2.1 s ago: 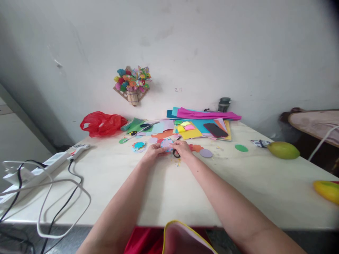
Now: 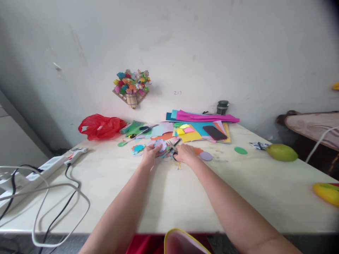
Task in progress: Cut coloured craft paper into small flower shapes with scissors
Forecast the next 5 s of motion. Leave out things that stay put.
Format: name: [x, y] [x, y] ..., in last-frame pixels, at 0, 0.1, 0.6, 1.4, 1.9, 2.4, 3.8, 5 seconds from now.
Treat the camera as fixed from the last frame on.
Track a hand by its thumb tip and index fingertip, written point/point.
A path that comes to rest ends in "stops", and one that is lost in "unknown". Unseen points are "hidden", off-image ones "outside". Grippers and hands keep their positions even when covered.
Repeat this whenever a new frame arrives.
right hand: [176, 154]/[177, 150] [178, 156]/[176, 152] [182, 153]/[178, 148] [168, 149]/[172, 152] [167, 154]/[171, 156] stops

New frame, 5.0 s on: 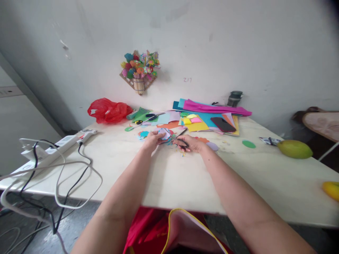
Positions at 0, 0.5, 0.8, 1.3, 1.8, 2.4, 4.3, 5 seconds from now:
black-handled scissors: [178, 141] [178, 142] [178, 142] [178, 142] [178, 141] [178, 141] [169, 134] [169, 134]
right hand: [173, 143]/[177, 146] [173, 145]/[178, 146] [173, 145]/[177, 146] [173, 145]/[177, 146] [173, 145]/[176, 146] [173, 144]/[177, 145] [166, 131]/[167, 138] [168, 128]/[168, 138]

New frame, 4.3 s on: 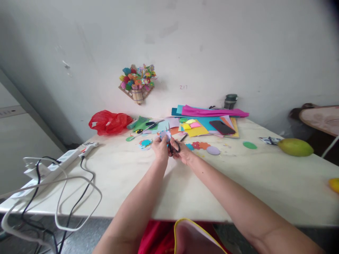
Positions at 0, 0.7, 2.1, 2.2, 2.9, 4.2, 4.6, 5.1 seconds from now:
black-handled scissors: [171, 141] [171, 141] [176, 139] [178, 138] [180, 144] [180, 147] stops
lavender paper flower: [165, 136] [166, 135] [166, 135] [166, 135] [167, 141] [166, 144] stops
left hand: [167, 135]/[167, 141] [169, 135]/[164, 142] [170, 134]/[167, 140] [171, 135]/[167, 139] [169, 140]/[165, 141] [168, 145]/[165, 147] stops
right hand: [168, 139]/[169, 146] [169, 136]/[171, 146] [170, 136]/[173, 141] [172, 136]/[175, 139] [176, 144]/[179, 148] [175, 151]/[178, 154] stops

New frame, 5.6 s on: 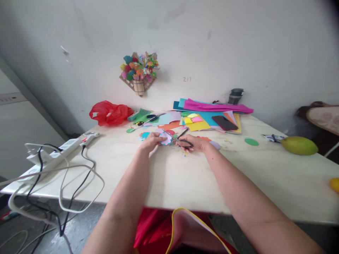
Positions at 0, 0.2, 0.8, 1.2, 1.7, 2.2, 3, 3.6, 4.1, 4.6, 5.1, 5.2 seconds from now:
black-handled scissors: [180, 141] [180, 141] [180, 142] [180, 141] [179, 139] [177, 136] [175, 134] [173, 134] [173, 134] [173, 134] [178, 132] [179, 132]
lavender paper flower: [165, 138] [165, 138] [166, 137] [165, 137] [166, 133] stops
left hand: [167, 139]/[164, 140] [168, 139]/[164, 140] [167, 139]/[164, 141] [167, 139]/[165, 140] [170, 134]/[166, 135] [170, 133]/[168, 132] [171, 130]/[168, 130] [170, 130]/[166, 131] [170, 130]/[166, 131] stops
right hand: [177, 144]/[178, 146] [178, 144]/[178, 146] [179, 145]/[178, 147] [179, 145]/[178, 146] [177, 140]/[177, 143] [175, 137]/[176, 141] [174, 134]/[175, 139] [172, 133]/[174, 139] [170, 133]/[173, 139] [168, 135]/[173, 139] [170, 134]/[176, 136] [172, 134]/[178, 136]

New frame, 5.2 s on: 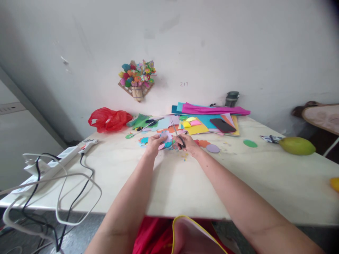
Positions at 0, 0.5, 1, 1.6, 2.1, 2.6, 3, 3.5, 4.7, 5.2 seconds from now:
black-handled scissors: [178, 136] [181, 134] [179, 136] [180, 135] [180, 135] [179, 138] [178, 143] stops
lavender paper flower: [166, 137] [170, 141] [172, 147] [172, 146] [170, 142] [166, 139] stops
left hand: [169, 136]/[166, 139] [171, 141]/[168, 143] [175, 149]/[171, 149] [174, 147]/[172, 146] [173, 143]/[170, 143] [168, 139]/[165, 141] stops
right hand: [171, 139]/[177, 140] [175, 139]/[178, 135] [174, 142]/[176, 137] [175, 141]/[177, 135] [173, 139]/[177, 135] [175, 140]/[178, 143] [174, 146]/[177, 148] [174, 147]/[177, 149] [173, 148]/[177, 150] [173, 150]/[178, 151]

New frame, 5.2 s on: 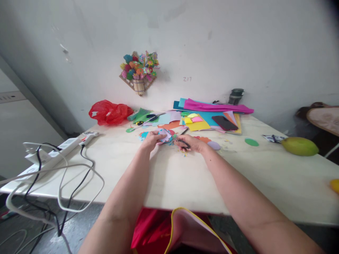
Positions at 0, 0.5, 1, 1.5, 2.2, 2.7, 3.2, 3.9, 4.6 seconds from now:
black-handled scissors: [179, 141] [179, 142] [179, 143] [179, 143] [179, 142] [178, 139] [175, 135] [172, 134] [171, 134]
left hand: [167, 136]/[165, 136] [167, 137]/[164, 138] [166, 137]/[165, 139] [166, 138]/[165, 139] [166, 137]/[165, 138] [167, 133]/[165, 133] [168, 130]/[166, 130] stops
right hand: [173, 145]/[178, 146] [174, 145]/[179, 146] [175, 147]/[177, 147] [177, 148]/[176, 147] [177, 147]/[176, 146] [176, 142]/[177, 144] [172, 139]/[175, 140] [169, 133]/[172, 139] [167, 132]/[170, 139]

